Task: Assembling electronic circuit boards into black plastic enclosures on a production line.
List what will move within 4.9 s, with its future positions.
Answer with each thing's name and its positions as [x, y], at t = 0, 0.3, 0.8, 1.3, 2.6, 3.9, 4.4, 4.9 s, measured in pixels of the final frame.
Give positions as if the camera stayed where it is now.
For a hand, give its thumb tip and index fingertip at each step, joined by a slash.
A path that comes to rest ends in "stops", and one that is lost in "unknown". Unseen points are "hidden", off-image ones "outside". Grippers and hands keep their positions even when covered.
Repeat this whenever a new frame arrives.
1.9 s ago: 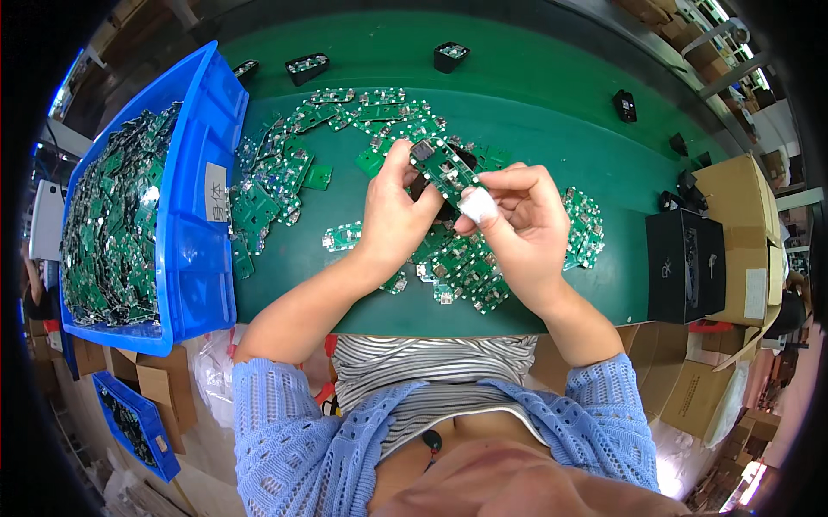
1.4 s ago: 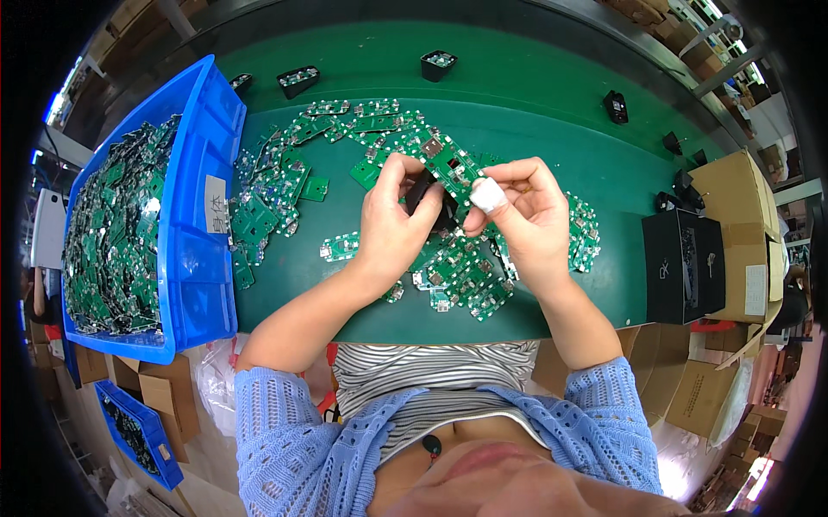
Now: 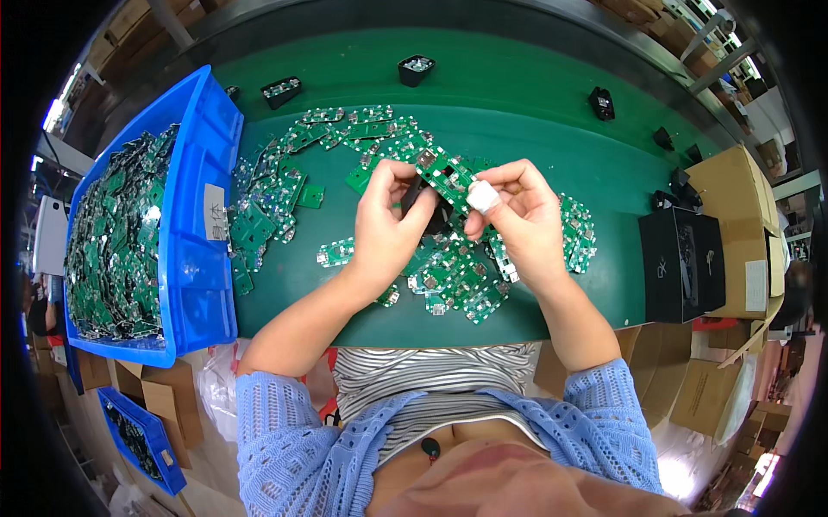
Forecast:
black plastic enclosure: [427, 204] [452, 193] [421, 216] [419, 214] [422, 209] [428, 217] [421, 205] [418, 202]
green circuit board: [448, 177] [450, 201] [443, 211] [453, 214] [451, 199] stops
left hand: [432, 188]/[418, 178] [442, 197]/[449, 184] [435, 200]/[434, 177] [448, 198]/[447, 192] [441, 208]/[442, 164] [445, 210]/[451, 170] [441, 206]/[446, 167] [441, 202]/[441, 162]
right hand: [480, 191]/[482, 179] [479, 212]/[477, 191] [470, 210]/[471, 196] [466, 216]/[466, 197] [473, 197]/[475, 185] [472, 216]/[465, 203] [466, 212]/[459, 202] [467, 204]/[464, 191]

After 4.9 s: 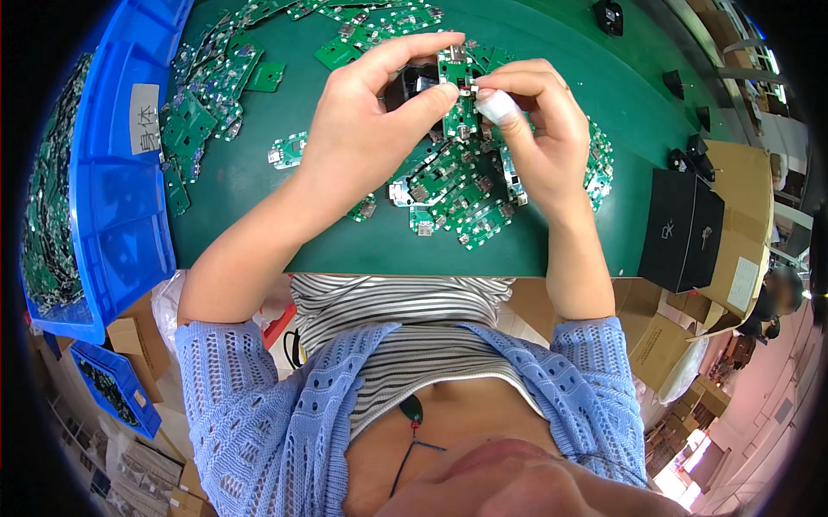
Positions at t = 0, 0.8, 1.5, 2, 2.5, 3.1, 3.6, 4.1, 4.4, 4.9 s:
black plastic enclosure: [417, 88] [423, 101] [431, 109] [432, 109] [432, 110] [462, 74] [462, 77] [442, 71] [439, 79] [468, 83]
green circuit board: [458, 90] [462, 79] [469, 89] [469, 88] [470, 92] [460, 70] [478, 83] [434, 118] [438, 122] [509, 87]
left hand: [451, 92]/[457, 42] [451, 93]/[476, 36] [460, 106]/[487, 56] [458, 108]/[486, 56] [461, 111]/[489, 59] [462, 89]/[458, 37] [437, 52]/[463, 56] [449, 76]/[459, 66] [451, 88]/[458, 63] [467, 83]/[474, 61]
right hand: [484, 101]/[484, 84] [495, 111]/[486, 94] [503, 122]/[493, 111] [505, 121]/[494, 104] [503, 120]/[495, 107] [484, 93]/[509, 52] [527, 97]/[552, 76] [479, 138]/[472, 106] [479, 140]/[463, 116] [518, 104]/[523, 88]

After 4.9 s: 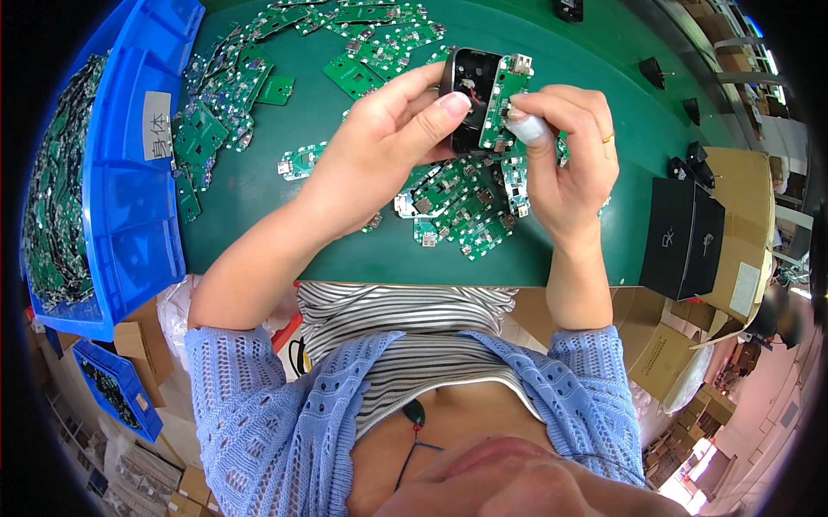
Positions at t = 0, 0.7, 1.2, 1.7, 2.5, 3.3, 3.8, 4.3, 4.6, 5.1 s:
black plastic enclosure: [468, 97] [473, 92] [527, 4] outside outside outside outside outside outside hidden
green circuit board: [507, 101] [473, 89] outside outside outside outside outside outside outside hidden
black plastic enclosure: [568, 8] [568, 8] [568, 8] outside [493, 81] [457, 94] [485, 107] [491, 116] [515, 103] [490, 120]
green circuit board: hidden hidden hidden hidden hidden [496, 73] [468, 93] [479, 108] [484, 107] [489, 130]
left hand: [466, 98]/[474, 76] [458, 90]/[456, 68] outside outside [451, 67]/[451, 43] [462, 84]/[454, 73] [470, 86]/[463, 76] [472, 101]/[483, 71] [480, 106]/[493, 83] [483, 102]/[485, 87]
right hand: [516, 117]/[520, 102] [479, 125]/[494, 61] [529, 28]/[531, 1] outside [531, 77]/[510, 56] [537, 97]/[551, 67] [498, 119]/[509, 76] [509, 112]/[513, 97] [511, 110]/[517, 97] [499, 113]/[508, 101]

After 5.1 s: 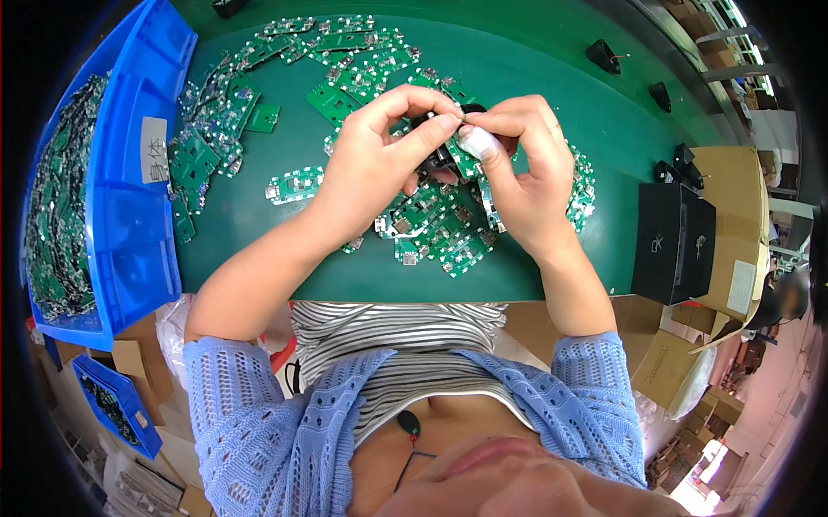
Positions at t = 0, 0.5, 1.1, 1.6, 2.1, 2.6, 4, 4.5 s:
black plastic enclosure: [437, 140] [419, 119] [423, 129] [420, 132] [442, 109] [452, 126] [452, 136] [452, 125]
green circuit board: [462, 150] [454, 116] [459, 119] [452, 120] [456, 106] [435, 157] [462, 123] [455, 121]
left hand: [453, 122]/[456, 108] [440, 128]/[442, 84] [440, 136]/[449, 93] [435, 135]/[445, 95] [444, 123]/[438, 77] [446, 148]/[456, 113] [470, 151]/[453, 111] [444, 129]/[437, 91]
right hand: [472, 133]/[478, 120] [479, 135]/[487, 121] [477, 143]/[478, 133] [464, 142]/[472, 131] [465, 133]/[483, 83] [468, 174]/[472, 140] [473, 145]/[478, 132] [460, 158]/[470, 88]

